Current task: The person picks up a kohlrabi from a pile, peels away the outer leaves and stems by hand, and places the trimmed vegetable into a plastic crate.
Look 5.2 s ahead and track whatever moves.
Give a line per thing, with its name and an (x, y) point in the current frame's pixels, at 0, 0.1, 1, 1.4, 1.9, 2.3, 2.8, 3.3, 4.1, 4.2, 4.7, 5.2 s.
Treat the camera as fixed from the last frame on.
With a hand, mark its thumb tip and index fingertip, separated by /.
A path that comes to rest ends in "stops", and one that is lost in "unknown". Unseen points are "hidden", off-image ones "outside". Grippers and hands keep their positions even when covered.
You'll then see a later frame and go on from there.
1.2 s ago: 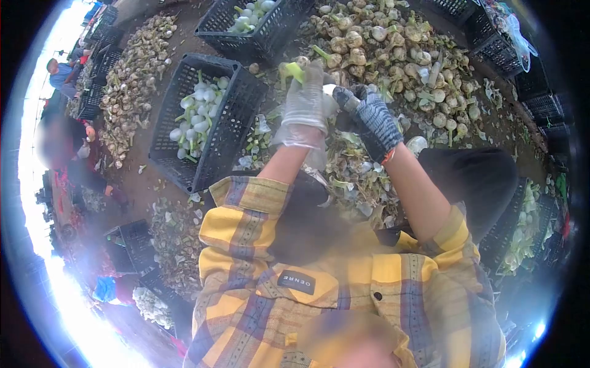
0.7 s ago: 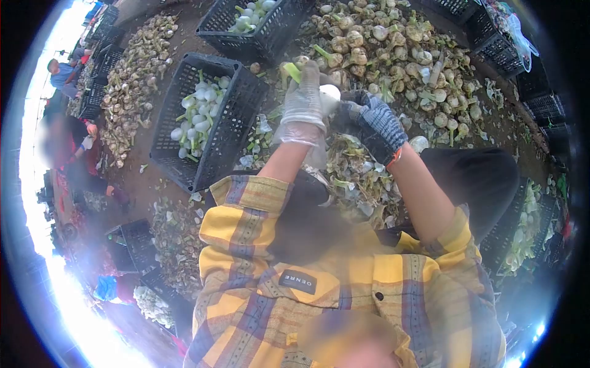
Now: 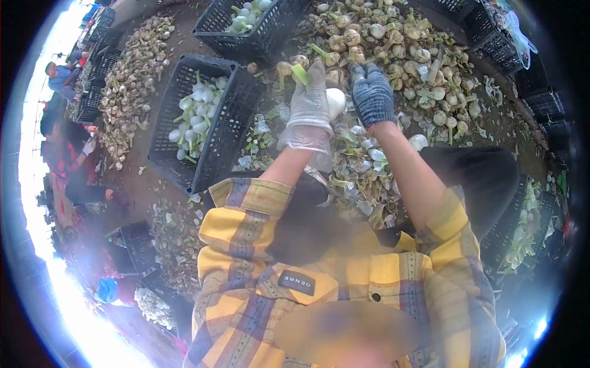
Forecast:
white bulb with green stem: (332, 101) (329, 102) (322, 106) (301, 94) hidden hidden hidden hidden hidden hidden hidden hidden
bulb with thick pale green stalk: hidden hidden hidden hidden hidden (354, 53) (340, 50) (348, 70) (372, 133) (376, 133) (384, 130) (375, 128)
left hand: (312, 65)/(322, 72) (311, 66)/(323, 74) (310, 80)/(320, 91) (290, 65)/(301, 74) (294, 46)/(305, 57) (335, 51)/(344, 65) (327, 41)/(329, 59) (333, 49)/(331, 52) (362, 112)/(360, 110) (364, 111)/(364, 109) (376, 115)/(366, 110) (396, 127)/(372, 113)
right hand: (354, 68)/(358, 68) (348, 64)/(352, 64) (343, 118)/(340, 124) (355, 113)/(345, 118) (354, 86)/(359, 92) (355, 44)/(354, 51) (341, 61)/(346, 41) (372, 75)/(360, 84) (388, 139)/(380, 134) (390, 139)/(381, 134) (397, 137)/(395, 133) (394, 133)/(391, 132)

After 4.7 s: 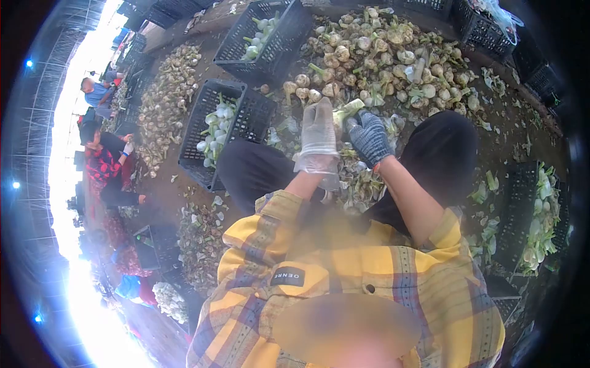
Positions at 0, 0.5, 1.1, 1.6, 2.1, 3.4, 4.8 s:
bulb with thick pale green stalk: (338, 116) (335, 117) (336, 126) (337, 125) (323, 123) (330, 135) (318, 126)
left hand: (325, 104)/(324, 103) (344, 111)/(331, 105) (328, 107)/(338, 115) (329, 110)/(342, 114) (310, 102)/(326, 112) (331, 114)/(333, 118) (306, 109)/(316, 113)
right hand: (349, 119)/(351, 118) (354, 119)/(355, 120) (355, 123)/(351, 124) (358, 115)/(352, 114) (376, 109)/(367, 106) (344, 133)/(344, 131) (371, 109)/(369, 107)

